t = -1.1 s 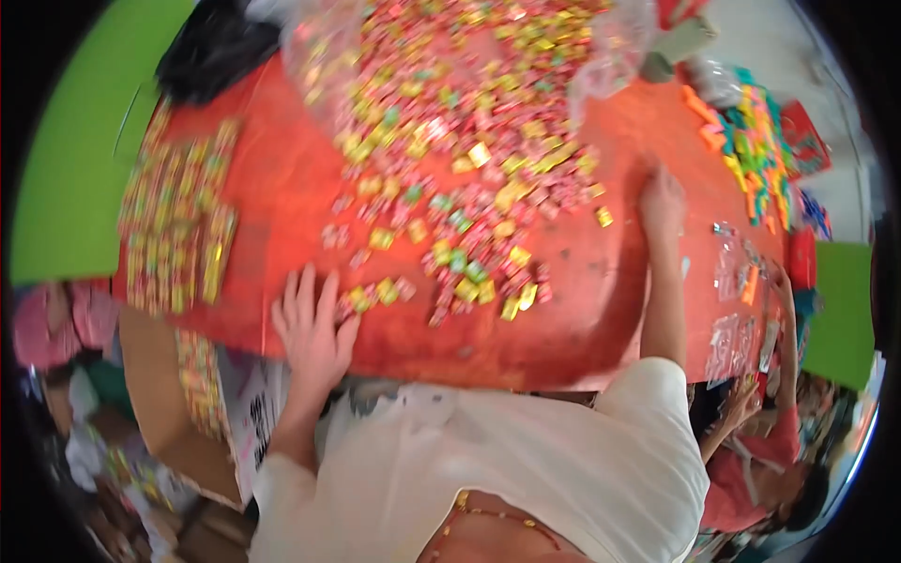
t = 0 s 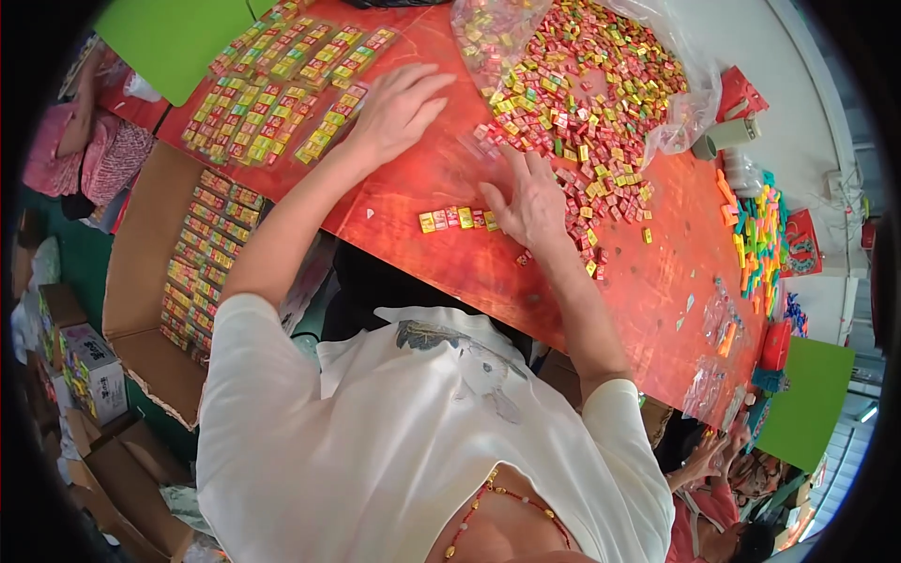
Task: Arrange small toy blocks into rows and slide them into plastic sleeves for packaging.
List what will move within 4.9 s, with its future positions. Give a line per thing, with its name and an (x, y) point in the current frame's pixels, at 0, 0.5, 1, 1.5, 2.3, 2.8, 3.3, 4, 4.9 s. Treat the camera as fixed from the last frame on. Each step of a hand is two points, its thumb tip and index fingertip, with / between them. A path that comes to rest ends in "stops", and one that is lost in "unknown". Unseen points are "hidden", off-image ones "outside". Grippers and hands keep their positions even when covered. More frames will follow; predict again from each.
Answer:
row of red and yellow toy blocks: (462, 220) (462, 220) (462, 220) (462, 220) (460, 217) (465, 161) (463, 167) (456, 165) (456, 171)
clear plastic sleeve tray: (489, 155) (482, 156) (489, 176) (468, 172) (461, 168) (461, 168) (461, 169) (456, 167) (455, 173)
clear plastic sleeve tray: hidden hidden (504, 182) (487, 273) stops
left hand: (444, 107)/(453, 83) (455, 153)/(464, 130) (451, 170)/(466, 155) (416, 189)/(444, 183) (425, 235)/(441, 202) (435, 172)/(451, 147) (444, 205)/(455, 152) (445, 176)/(441, 130) (447, 189)/(448, 146)
right hand: (493, 183)/(506, 149) (506, 167)/(505, 157) (537, 193)/(539, 180) (488, 288)/(485, 262) (481, 230)/(473, 203) (488, 170)/(483, 148) (493, 173)/(483, 154) (487, 177)/(485, 155) (471, 174)/(466, 159)

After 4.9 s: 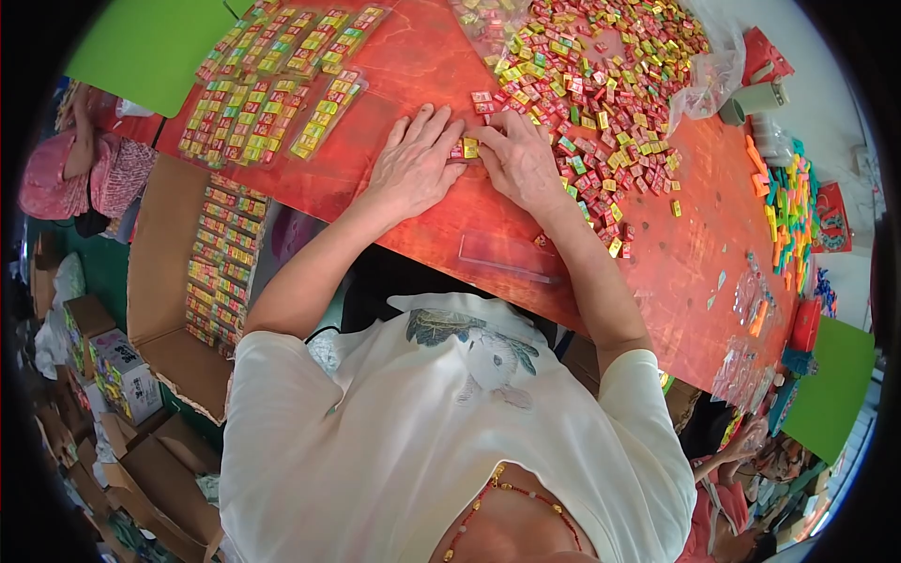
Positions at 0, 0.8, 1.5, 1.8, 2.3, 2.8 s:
row of red and yellow toy blocks: (466, 148) (466, 150) (334, 100) (325, 106) (312, 113) (291, 121)
clear plastic sleeve tray: (466, 151) (467, 151) (338, 100) (329, 106) (315, 113) (293, 123)
left hand: (458, 167)/(456, 122) (463, 168)/(470, 125) (358, 135)/(352, 101) (334, 120)/(320, 86) (328, 141)/(317, 101) (306, 134)/(285, 93)
right hand: (482, 151)/(476, 135) (544, 172)/(542, 157) (510, 278)/(493, 254) (508, 277)/(494, 251) (507, 277)/(494, 253) (499, 259)/(488, 225)

